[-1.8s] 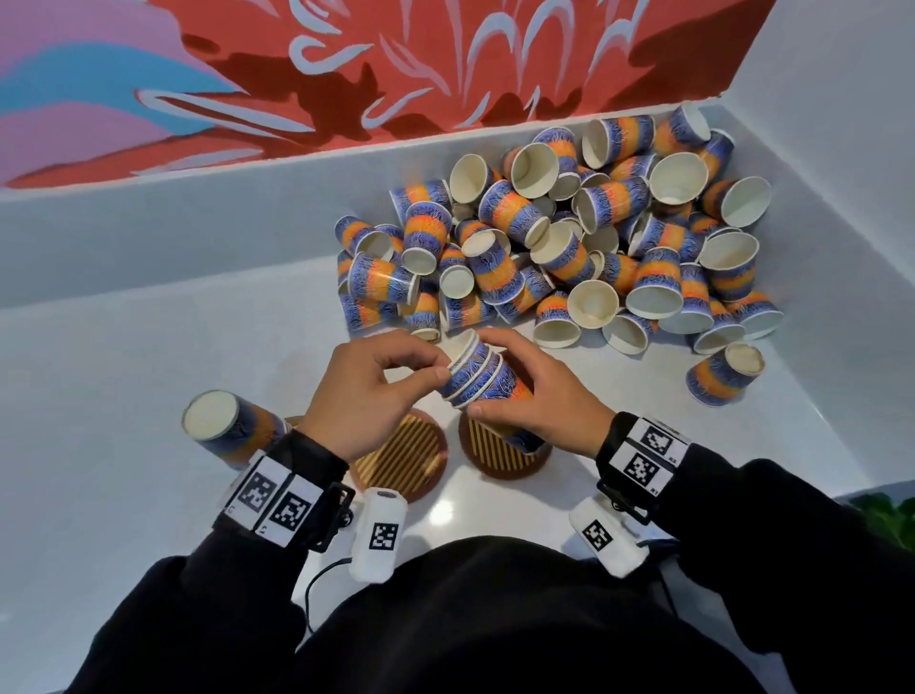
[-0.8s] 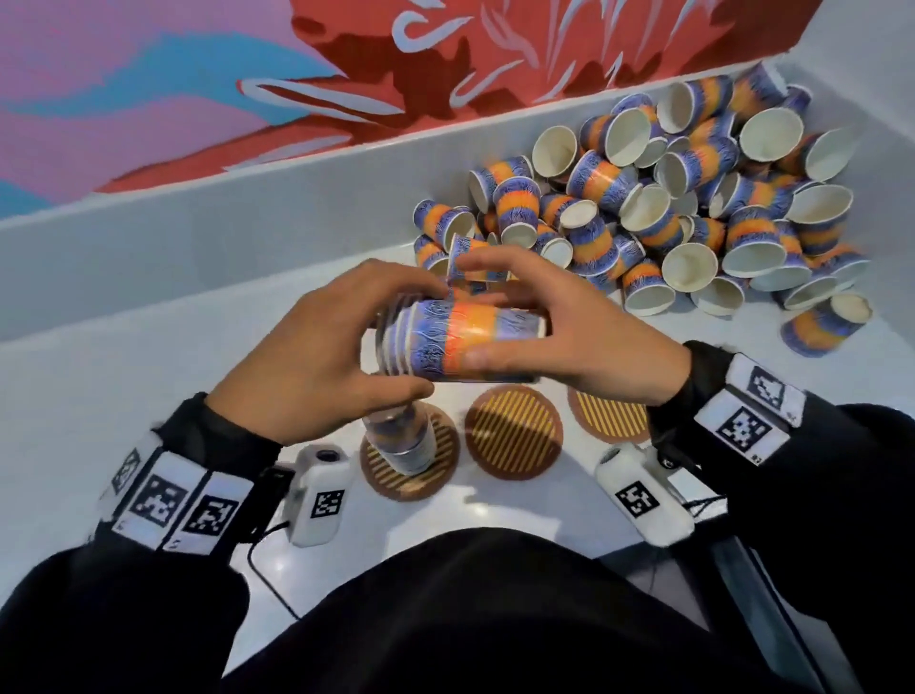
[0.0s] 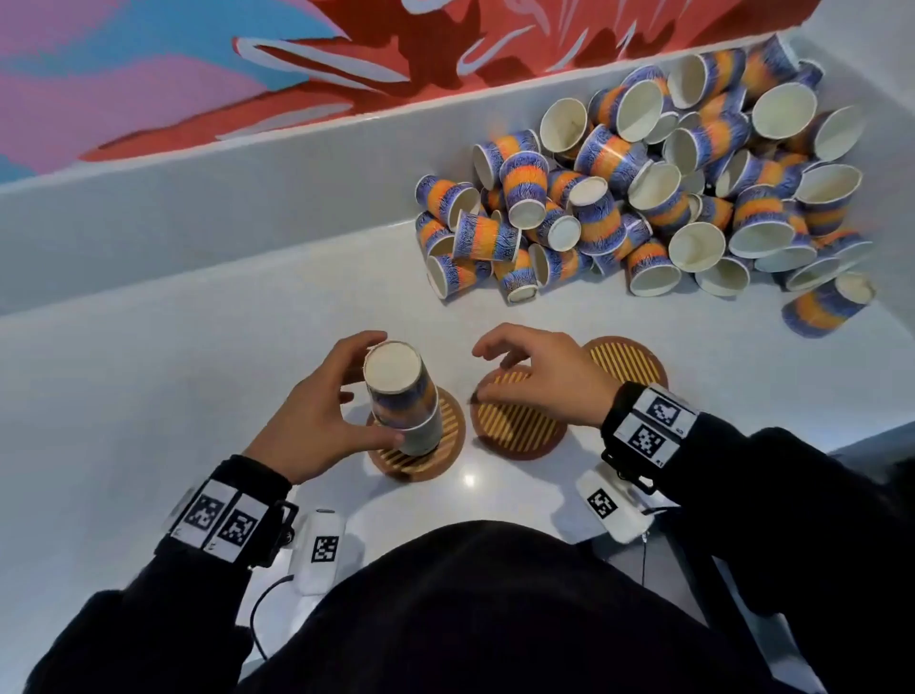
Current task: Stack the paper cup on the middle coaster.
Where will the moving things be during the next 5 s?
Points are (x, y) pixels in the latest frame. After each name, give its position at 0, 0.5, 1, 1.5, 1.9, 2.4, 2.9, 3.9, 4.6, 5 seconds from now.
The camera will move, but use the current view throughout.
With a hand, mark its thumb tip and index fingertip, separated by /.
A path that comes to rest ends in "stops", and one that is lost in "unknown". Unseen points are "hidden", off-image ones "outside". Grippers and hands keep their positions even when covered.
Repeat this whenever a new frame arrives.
stack of nested paper cups: (400, 384) (422, 343) stops
blue and orange paper cup: (696, 248) (696, 248) (696, 248) (696, 248) (696, 248) (696, 248) (696, 248) (696, 248) (712, 256) (734, 306)
left hand: (400, 438)/(386, 342) (423, 460)/(405, 401) (441, 436)/(415, 376) (448, 428)/(415, 378) (444, 431)/(413, 382) (445, 433)/(412, 384) (447, 433)/(415, 385) (415, 247)/(327, 204) (638, 310)/(647, 266) (677, 272)/(657, 242)
right hand: (479, 393)/(477, 354) (526, 427)/(533, 371) (537, 396)/(544, 339) (550, 392)/(553, 338) (552, 392)/(557, 341) (552, 393)/(556, 341) (555, 394)/(558, 343) (685, 305)/(681, 272) (714, 284)/(726, 267) (733, 332)/(757, 308)

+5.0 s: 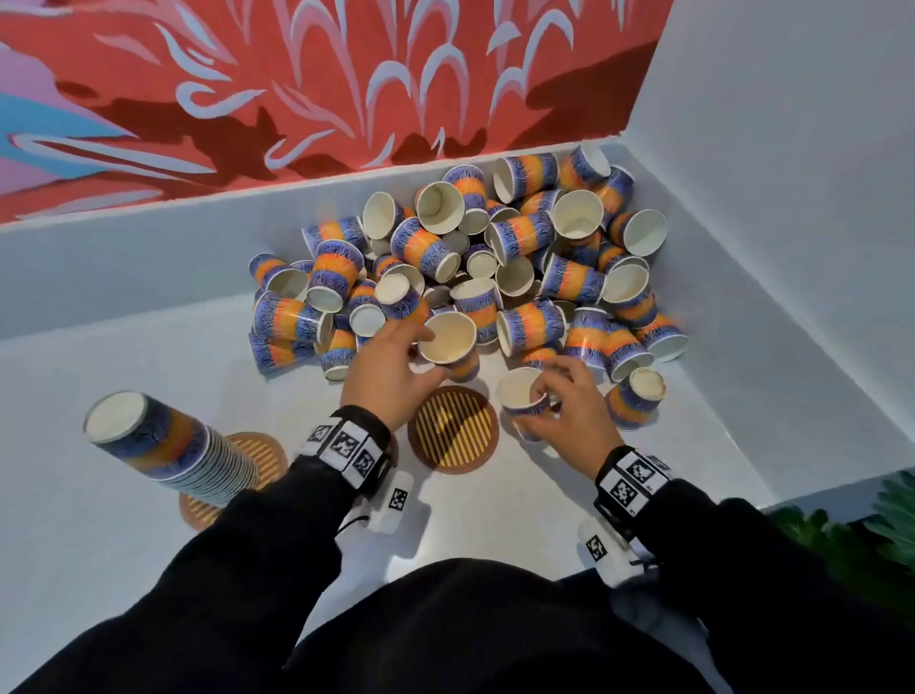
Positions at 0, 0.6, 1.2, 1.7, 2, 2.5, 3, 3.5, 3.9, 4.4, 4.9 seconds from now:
blue and orange paper cup: (452, 345) (465, 417) (374, 368) (381, 360) (421, 391) (376, 386) (365, 376) (293, 370) (95, 336) (133, 416) (120, 418)
blue and orange paper cup: (525, 399) (475, 425) hidden hidden hidden hidden hidden hidden hidden hidden hidden
blue and orange paper cup: hidden (442, 363) (440, 379) (438, 387) (443, 397) hidden hidden hidden hidden hidden hidden
blue and orange paper cup: hidden (544, 365) (544, 365) (544, 365) (544, 365) (514, 347) (436, 368) (267, 359) outside hidden hidden
blue and orange paper cup: hidden (490, 347) (490, 347) (490, 347) (490, 347) (475, 366) (288, 517) (288, 517) (288, 517) hidden hidden
left hand: (448, 366)/(432, 335) (482, 452)/(483, 371) (379, 393)/(349, 340) (385, 377)/(360, 319) (425, 412)/(412, 348) (381, 407)/(353, 352) (358, 393)/(334, 345) (276, 432)/(263, 341) (78, 412)/(59, 314) (92, 455)/(83, 356) (261, 331)/(256, 281)
right hand: (521, 426)/(538, 403) (472, 446)/(487, 361) (436, 367)/(450, 394) (439, 417)/(441, 369) (438, 422)/(436, 353) (493, 367)/(480, 341) (464, 393)/(464, 351) (313, 346)/(321, 282) (77, 350)/(79, 270) (112, 401)/(111, 343) (359, 371)/(362, 342)

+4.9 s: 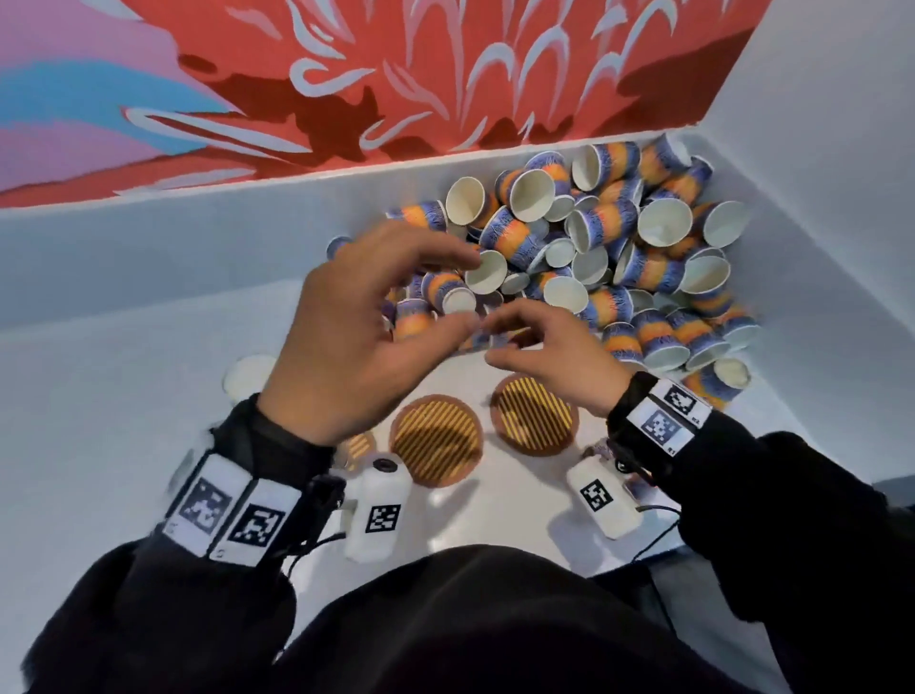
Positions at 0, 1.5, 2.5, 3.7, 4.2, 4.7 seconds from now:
blue and orange paper cup: hidden (547, 369) (592, 342) (551, 358) (529, 372) (495, 370)
blue and orange paper cup: (659, 341) (624, 338) (578, 327) hidden hidden hidden
blue and orange paper cup: (716, 382) (716, 382) (670, 359) (554, 377) hidden hidden
blue and orange paper cup: hidden hidden (678, 326) (646, 335) (610, 319) (512, 360)
left hand: (473, 312)/(469, 263) (551, 409)/(536, 353) (625, 376)/(584, 318) (579, 360)/(549, 311) (548, 404)/(534, 340) (517, 401)/(488, 315)
right hand: (485, 354)/(485, 326) (659, 314)/(653, 306) (682, 382)/(686, 345) (632, 360)/(639, 340) (642, 288)/(632, 281) (499, 340)/(485, 307)

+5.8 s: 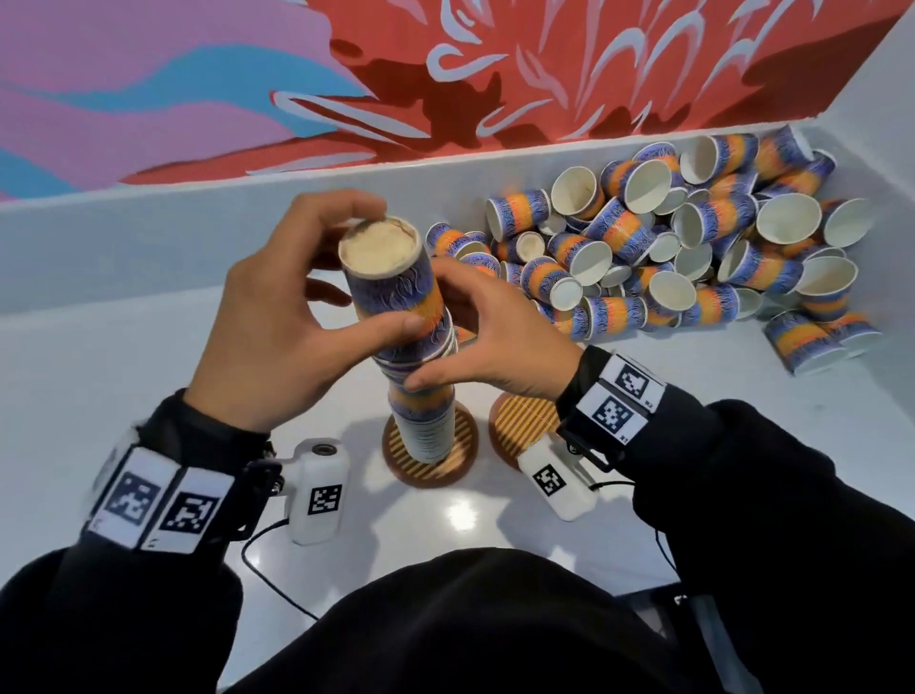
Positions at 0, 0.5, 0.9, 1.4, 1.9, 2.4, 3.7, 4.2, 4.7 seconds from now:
blue and orange paper cup: (399, 298) (419, 358) stops
blue and orange paper cup: (615, 316) (615, 316) (614, 315) (614, 314) (607, 346) (619, 359) (631, 349) (650, 352) (670, 355)
blue and orange paper cup: (515, 315) (515, 315) (515, 315) (515, 315) (508, 315) (515, 314) (622, 337) hidden hidden
blue and orange paper cup: (590, 324) (590, 324) (590, 324) (590, 324) (590, 324) (590, 324) (583, 354) (654, 249) (668, 333)
left hand: (422, 324)/(375, 220) (444, 327)/(428, 257) (617, 286)/(626, 246) (551, 335)/(516, 302) (532, 326)/(495, 298) (532, 325)/(504, 292) (583, 345)/(557, 326) (623, 256)/(615, 257) (600, 292)/(575, 274)
right hand: (410, 376)/(410, 284) (450, 377)/(447, 306) (566, 335)/(568, 300) (619, 348)/(610, 297) (598, 367)/(600, 328) (612, 378)/(608, 335) (631, 366)/(634, 327) (650, 368)/(651, 329) (672, 374)/(674, 324)

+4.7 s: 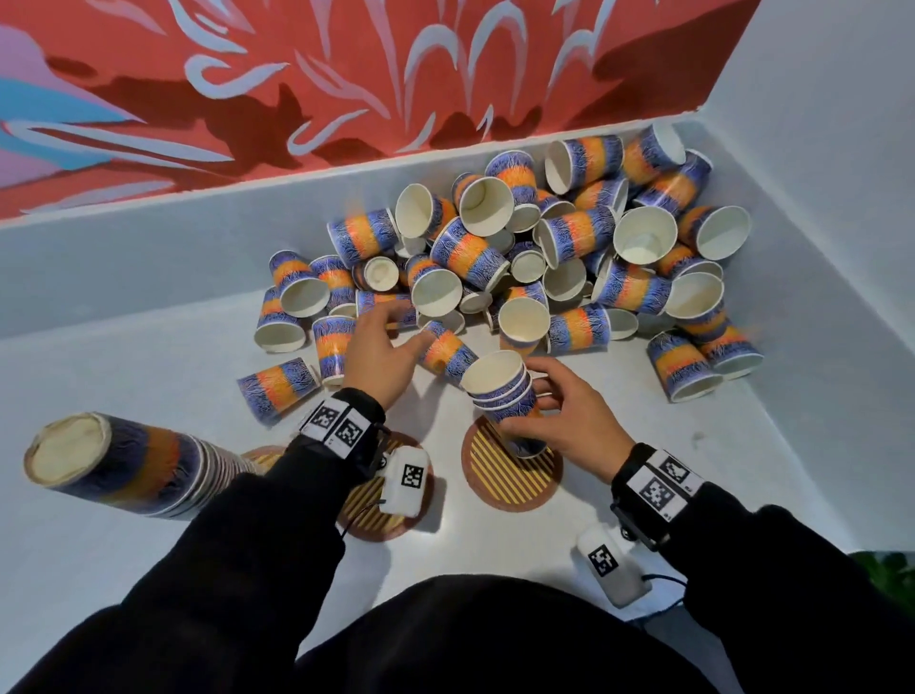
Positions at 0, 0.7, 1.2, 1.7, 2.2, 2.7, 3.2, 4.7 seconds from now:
blue and orange paper cup: (506, 401) (516, 423) (492, 422) (436, 447) (367, 476) (380, 467) (376, 478) (376, 478)
blue and orange paper cup: (448, 353) (476, 372) (466, 377) (406, 439) hidden hidden hidden hidden
blue and orange paper cup: (335, 348) (335, 348) (335, 348) (335, 348) (335, 348) (335, 348) (335, 348) (281, 352)
left hand: (432, 331)/(412, 309) (467, 381)/(440, 348) (443, 357)/(452, 342) (405, 466)/(423, 390) (374, 506)/(363, 437) (373, 516)/(364, 437) (396, 508)/(373, 434) (174, 332)/(169, 326)
right hand: (502, 425)/(514, 364) (505, 433)/(513, 391) (485, 441)/(490, 388) (432, 436)/(434, 387) (385, 485)/(380, 422) (441, 501)/(439, 442) (444, 509)/(425, 458) (301, 346)/(312, 307)

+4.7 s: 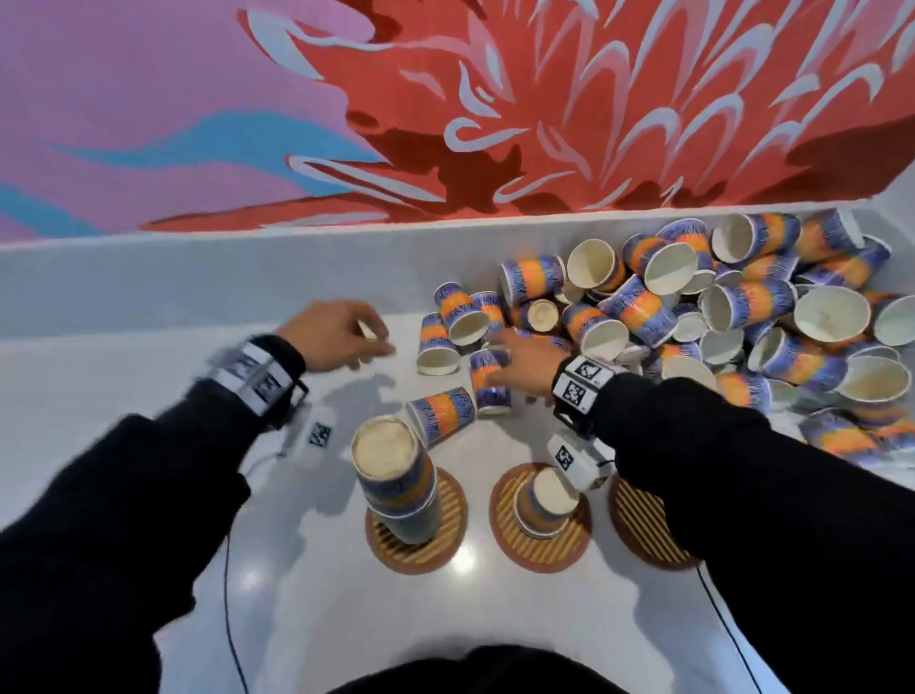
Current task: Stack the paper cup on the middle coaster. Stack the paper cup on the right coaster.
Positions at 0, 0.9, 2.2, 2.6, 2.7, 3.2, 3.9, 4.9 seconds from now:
blue and orange paper cup: (490, 381) (479, 373) (504, 393) (504, 382) (499, 372) (530, 347) (626, 466) (520, 488)
blue and orange paper cup: (440, 415) (438, 322) (501, 383) hidden hidden hidden hidden hidden
blue and orange paper cup: (460, 312) hidden (498, 375) hidden hidden hidden hidden hidden
blue and orange paper cup: (437, 345) hidden (423, 361) (414, 319) (430, 284) (528, 319) hidden hidden
left hand: (395, 349)/(384, 342) (422, 323)/(427, 300) (416, 355)/(448, 329) (400, 290)/(418, 292) (403, 250)/(432, 249) (558, 250)/(580, 185) (616, 541)/(643, 432) (543, 554)/(521, 464)
right hand: (484, 375)/(488, 339) (470, 386)/(471, 344) (501, 415)/(511, 368) (509, 409)/(514, 362) (504, 403)/(510, 350) (547, 408)/(561, 324) (695, 506)/(678, 406) (623, 543)/(608, 476)

